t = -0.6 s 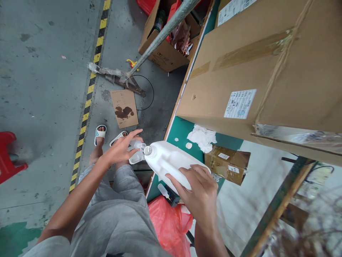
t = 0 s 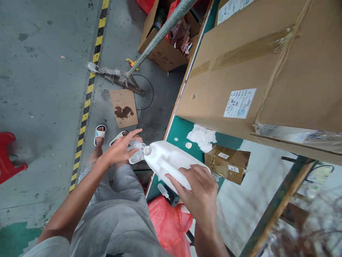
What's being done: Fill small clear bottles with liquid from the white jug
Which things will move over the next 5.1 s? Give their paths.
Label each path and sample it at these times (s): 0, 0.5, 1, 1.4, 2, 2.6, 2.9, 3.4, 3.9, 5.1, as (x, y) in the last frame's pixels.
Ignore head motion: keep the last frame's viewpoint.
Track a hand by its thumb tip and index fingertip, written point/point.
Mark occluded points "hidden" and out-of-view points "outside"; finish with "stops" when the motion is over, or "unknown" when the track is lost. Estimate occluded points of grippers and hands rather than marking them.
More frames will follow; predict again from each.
white plastic jug: (174, 163) (173, 163) (173, 163) (173, 163) (177, 165) (201, 178) (219, 188) (229, 205) (226, 205) (226, 194)
small clear plastic bottle: (137, 145) (137, 145) (137, 145) (138, 144) (139, 145) (154, 152) (172, 158) (209, 177) hidden (180, 157)
left hand: (137, 147)/(142, 130) (137, 147)/(142, 130) (137, 147)/(142, 130) (137, 147)/(142, 130) (139, 148)/(144, 131) (152, 155)/(161, 136) (174, 165)/(179, 142) (213, 190)/(214, 150) unknown
right hand: (168, 173)/(177, 173) (168, 172)/(177, 173) (168, 172)/(176, 174) (168, 172)/(176, 173) (172, 174)/(181, 176) (203, 190)/(210, 194) (224, 199)/(229, 200) (242, 217)/(232, 211) (237, 211)/(228, 205) (235, 206)/(231, 204)

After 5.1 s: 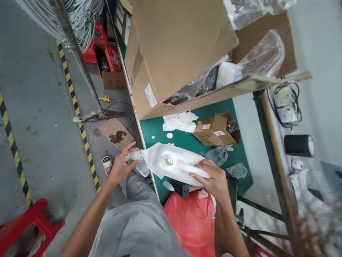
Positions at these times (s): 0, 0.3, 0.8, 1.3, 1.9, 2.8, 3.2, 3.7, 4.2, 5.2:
white plastic jug: (183, 165) (167, 162) (151, 164) (141, 168) (136, 170) (130, 172) (129, 172) (129, 173) (126, 173) (122, 173)
small clear plastic bottle: (136, 156) (131, 156) (125, 159) (120, 163) (116, 164) (113, 166) (115, 166) (114, 166) (113, 167) (109, 168)
left hand: (140, 159)/(135, 142) (134, 159)/(131, 145) (127, 163)/(124, 148) (124, 167)/(120, 152) (119, 168)/(116, 153) (117, 169)/(113, 154) (118, 169)/(114, 155) (117, 170)/(114, 155) (116, 170)/(112, 155) (111, 169)/(109, 157)
right hand: (189, 171)/(192, 171) (171, 167)/(178, 168) (152, 169)/(161, 168) (140, 175)/(153, 171) (135, 176)/(146, 173) (128, 178)/(140, 174) (128, 179)/(140, 176) (127, 179)/(138, 175) (124, 179)/(136, 175) (119, 180)/(132, 175)

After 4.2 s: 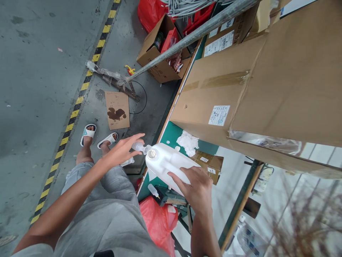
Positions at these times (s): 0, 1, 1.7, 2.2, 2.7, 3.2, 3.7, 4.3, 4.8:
white plastic jug: (170, 165) (164, 162) (162, 161) (160, 161) stops
small clear plastic bottle: (139, 146) (135, 145) (134, 144) stops
left hand: (139, 151)/(145, 135) (136, 148)/(141, 134) (136, 148)/(140, 133) stops
right hand: (171, 171)/(178, 173) (163, 168)/(173, 170) (161, 167)/(171, 169) (158, 167)/(169, 168) (158, 166)/(168, 167) stops

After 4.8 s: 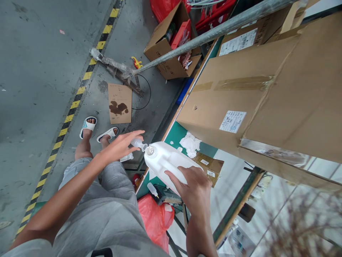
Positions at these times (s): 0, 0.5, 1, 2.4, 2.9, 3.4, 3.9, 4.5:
white plastic jug: (169, 164) (169, 164) (169, 164) (170, 163) (170, 163) (170, 164) (172, 164) (187, 171)
small clear plastic bottle: (138, 143) (138, 143) (138, 142) (138, 142) (138, 142) (138, 142) (139, 143) (150, 147)
left hand: (139, 147)/(144, 131) (138, 147)/(145, 132) (138, 146)/(145, 132) (139, 145)/(145, 132) (139, 145)/(145, 132) (139, 146)/(145, 131) (138, 148)/(146, 131) (151, 150)/(158, 135)
right hand: (167, 170)/(176, 171) (168, 170)/(176, 171) (167, 170)/(176, 171) (168, 168)/(177, 170) (169, 169)/(177, 171) (169, 169)/(177, 171) (169, 170)/(178, 171) (187, 178)/(194, 181)

